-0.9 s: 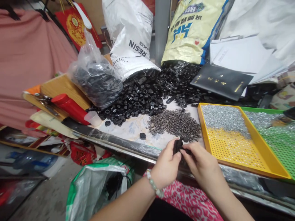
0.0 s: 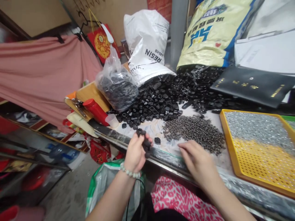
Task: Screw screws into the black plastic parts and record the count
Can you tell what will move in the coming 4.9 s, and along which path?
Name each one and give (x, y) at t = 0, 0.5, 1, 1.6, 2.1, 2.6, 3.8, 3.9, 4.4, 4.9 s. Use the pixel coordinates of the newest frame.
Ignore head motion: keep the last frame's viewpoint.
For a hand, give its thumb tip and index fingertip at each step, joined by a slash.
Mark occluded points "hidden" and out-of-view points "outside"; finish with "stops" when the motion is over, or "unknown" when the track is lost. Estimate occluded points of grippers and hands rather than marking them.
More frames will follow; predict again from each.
black plastic wheeled assembly: (144, 139) (187, 160) (188, 154) (186, 148) (188, 148) (190, 152) (185, 146) (185, 146) (185, 149) (198, 155)
flat black plastic cover: hidden hidden hidden (213, 153) hidden hidden (213, 157) (197, 154) (191, 157) (205, 160)
left hand: (150, 135)/(148, 135) (185, 142)/(185, 146) (190, 143)/(185, 145) (195, 156)/(185, 138) (200, 153)/(188, 139) (192, 150)/(184, 141) (188, 147)/(182, 133) (190, 151)/(185, 135) (187, 142)/(185, 138) (197, 156)/(203, 147)
right hand: (181, 149)/(179, 148) (211, 127)/(210, 127) (179, 103)/(182, 106) (215, 144)/(213, 143) (196, 147)/(197, 144) (206, 155)/(198, 149) (224, 162)/(219, 156) (213, 159)/(208, 155) (198, 157)/(197, 159) (195, 157)/(190, 147)

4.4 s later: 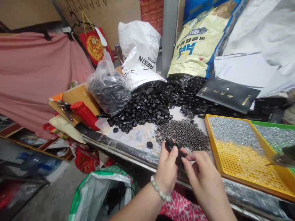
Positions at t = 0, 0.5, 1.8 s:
black plastic wheeled assembly: (175, 152) (187, 158) (185, 156)
flat black plastic cover: (181, 160) (192, 162) (189, 163)
left hand: (176, 145)/(175, 142) (186, 158)/(191, 150) (182, 152)/(181, 146)
right hand: (186, 159)/(186, 161) (183, 160)/(180, 150) (192, 169)/(193, 166)

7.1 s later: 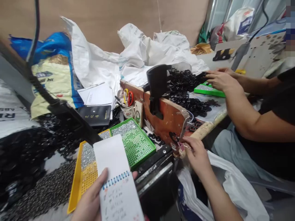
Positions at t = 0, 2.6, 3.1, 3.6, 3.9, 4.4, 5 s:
right hand: (188, 145)/(184, 141) (112, 102)/(114, 104) unknown

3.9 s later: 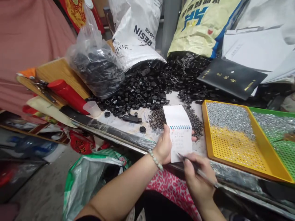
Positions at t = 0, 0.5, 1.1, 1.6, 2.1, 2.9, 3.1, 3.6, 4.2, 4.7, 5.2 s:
long black pen: (198, 171) (201, 174) (207, 174) (208, 175) (209, 173) (211, 172) (214, 179) (215, 199) (216, 198) (215, 198) (210, 178)
left hand: (164, 124)/(193, 130) (182, 149)/(190, 130) (180, 150)/(191, 131) (180, 150)/(191, 132) (180, 150)/(190, 131) (181, 149)/(189, 130) (183, 148)/(189, 129) (182, 151)/(193, 132) stops
right hand: (186, 160)/(186, 158) (189, 161)/(184, 158) (186, 158)/(182, 157) (186, 158)/(182, 157) (187, 157)/(183, 157) (194, 157)/(190, 153) (198, 161)/(194, 158) (201, 174)/(201, 169) (200, 175)/(201, 169) (199, 174)/(200, 169) (191, 161)/(189, 162)

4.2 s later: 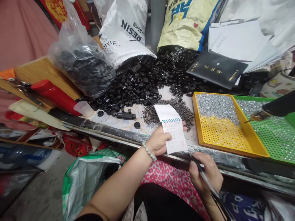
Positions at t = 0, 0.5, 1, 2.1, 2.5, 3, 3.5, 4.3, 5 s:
long black pen: (206, 180) (206, 180) (200, 163) (199, 162) (200, 162) (200, 161) (200, 161) (200, 160) (202, 162)
right hand: (192, 161)/(193, 156) (192, 161)/(192, 155) (184, 149)/(182, 151) (180, 149)/(179, 150) (180, 148)/(178, 151) (179, 147)/(178, 149) (179, 147)/(178, 151) (181, 147)/(180, 149) (182, 147)/(181, 149)

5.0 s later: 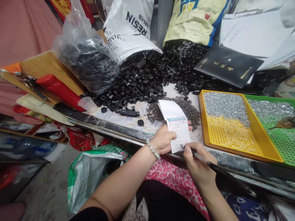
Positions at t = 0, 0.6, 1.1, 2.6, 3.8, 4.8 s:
left hand: (179, 141)/(190, 122) (178, 141)/(188, 122) (179, 141)/(189, 122) (180, 141)/(189, 123) (183, 137)/(188, 120) (180, 140)/(190, 122)
right hand: (187, 146)/(186, 149) (188, 146)/(186, 149) (191, 149)/(189, 151) (183, 150)/(180, 151) (184, 147)/(181, 150) unknown

